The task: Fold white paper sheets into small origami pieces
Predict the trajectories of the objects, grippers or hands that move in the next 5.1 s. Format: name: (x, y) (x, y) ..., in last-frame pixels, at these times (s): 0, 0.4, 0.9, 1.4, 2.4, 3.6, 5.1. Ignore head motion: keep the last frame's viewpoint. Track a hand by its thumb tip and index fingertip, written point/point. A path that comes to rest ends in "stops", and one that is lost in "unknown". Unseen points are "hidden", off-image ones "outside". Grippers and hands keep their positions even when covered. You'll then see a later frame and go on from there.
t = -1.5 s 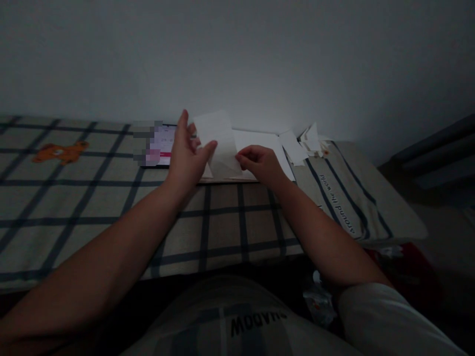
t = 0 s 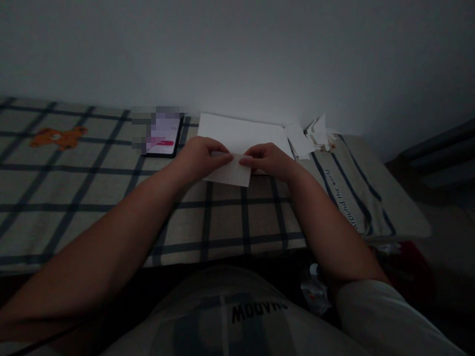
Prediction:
small white paper sheet: (227, 170) (226, 168) (226, 172) (227, 173) (225, 161) (231, 157) (231, 157)
right hand: (239, 163)/(244, 167) (242, 155)/(247, 158) (241, 153)/(245, 157) (241, 152)/(245, 157) (244, 146)/(252, 148) (244, 143)/(256, 150) (247, 135)/(250, 153)

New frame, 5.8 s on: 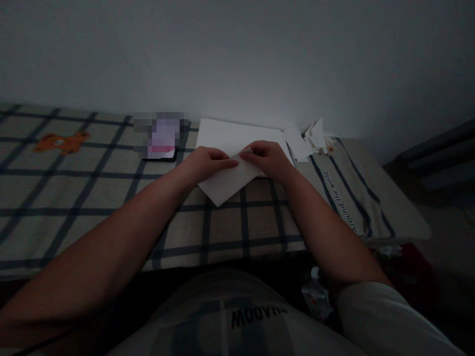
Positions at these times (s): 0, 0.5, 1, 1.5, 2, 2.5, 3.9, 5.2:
small white paper sheet: (229, 177) (227, 180) (224, 185) stops
left hand: (237, 165)/(230, 168) (235, 166)/(231, 170) (231, 172)/(227, 176) stops
right hand: (240, 155)/(242, 158) (239, 161)/(237, 160) (235, 168)/(234, 170) (235, 167)/(234, 169) (235, 168)/(232, 169) stops

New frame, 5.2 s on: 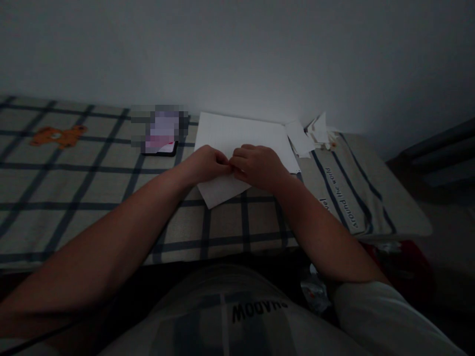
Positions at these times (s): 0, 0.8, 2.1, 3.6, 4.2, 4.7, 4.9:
small white paper sheet: (224, 183) (226, 181) (225, 184) (231, 147) (236, 149) (260, 134) (265, 133)
left hand: (230, 171)/(225, 175) (233, 169)/(227, 173) (232, 171)/(226, 176) (226, 138)/(220, 137) (216, 125)/(218, 143) (231, 147)/(226, 156) (239, 166)/(236, 173)
right hand: (236, 166)/(231, 167) (240, 161)/(238, 161) (237, 167)/(233, 168) (251, 128)/(252, 139) (244, 143)/(250, 148) (263, 126)/(268, 133) (267, 124)/(271, 131)

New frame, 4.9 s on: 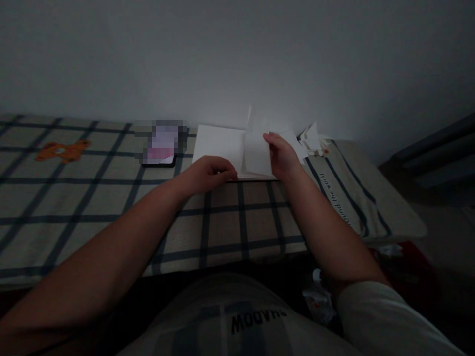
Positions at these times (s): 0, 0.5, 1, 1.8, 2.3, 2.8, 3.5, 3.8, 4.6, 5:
small white paper sheet: (260, 142) (257, 146) (256, 146) (243, 158) (237, 153) (232, 147) (234, 145) (231, 145) (229, 142) (227, 140)
left hand: (237, 175)/(234, 181) (237, 173)/(227, 185) (236, 168)/(229, 173) (230, 158)/(228, 164) (225, 154)/(220, 160) (219, 149)/(218, 155) (220, 151)/(220, 149) (217, 149)/(216, 148) stops
right hand: (262, 135)/(267, 141) (257, 136)/(263, 143) (256, 136)/(263, 144) (246, 147)/(255, 153) (244, 149)/(252, 151) (243, 153)/(247, 152) (243, 154)/(247, 153) (241, 157)/(245, 156) stops

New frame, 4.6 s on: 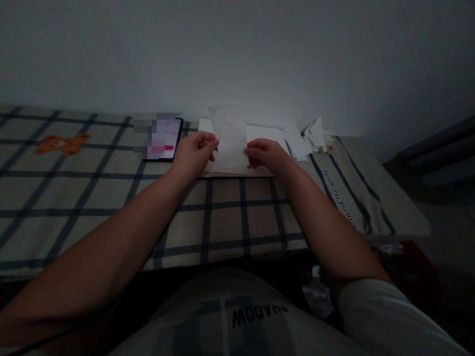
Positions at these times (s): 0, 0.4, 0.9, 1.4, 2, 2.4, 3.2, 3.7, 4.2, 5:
small white paper sheet: (230, 136) (229, 134) (225, 135) (224, 132) (226, 135) (235, 143) (237, 147) (235, 156) (235, 162) (239, 153)
left hand: (217, 144)/(216, 143) (216, 143)/(215, 142) (213, 141)/(212, 140) (212, 140)/(212, 139) (213, 141)/(212, 140) (221, 149)/(219, 149) (222, 151)/(222, 147) (222, 151)/(220, 148) (223, 148)/(220, 148) (227, 153)/(225, 154)
right hand: (242, 153)/(246, 151) (242, 154)/(245, 151) (242, 157)/(244, 151) (241, 153)/(245, 157) (242, 156)/(250, 165) (246, 142)/(250, 146) (246, 147)/(252, 148) (245, 146)/(250, 146) (244, 146)/(250, 149) (253, 135)/(259, 137)

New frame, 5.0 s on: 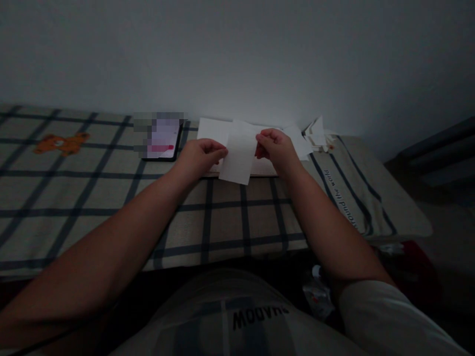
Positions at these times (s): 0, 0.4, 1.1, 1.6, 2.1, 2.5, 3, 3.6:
small white paper sheet: (240, 152) (238, 151) (238, 149) (235, 148) (232, 145) (233, 147) (231, 155) (234, 161)
left hand: (227, 152)/(225, 153) (225, 151)/(223, 153) (226, 149)/(225, 148) (221, 145)/(220, 138) (210, 139)/(212, 130) (214, 142)/(215, 130) (213, 146)/(214, 132) (214, 161)/(220, 154)
right hand: (254, 135)/(260, 137) (258, 132)/(258, 126) (256, 140)/(258, 131) (256, 139)/(261, 141) (257, 142)/(257, 140) (259, 143)/(260, 142) (255, 153)/(256, 152) (254, 161)/(245, 150)

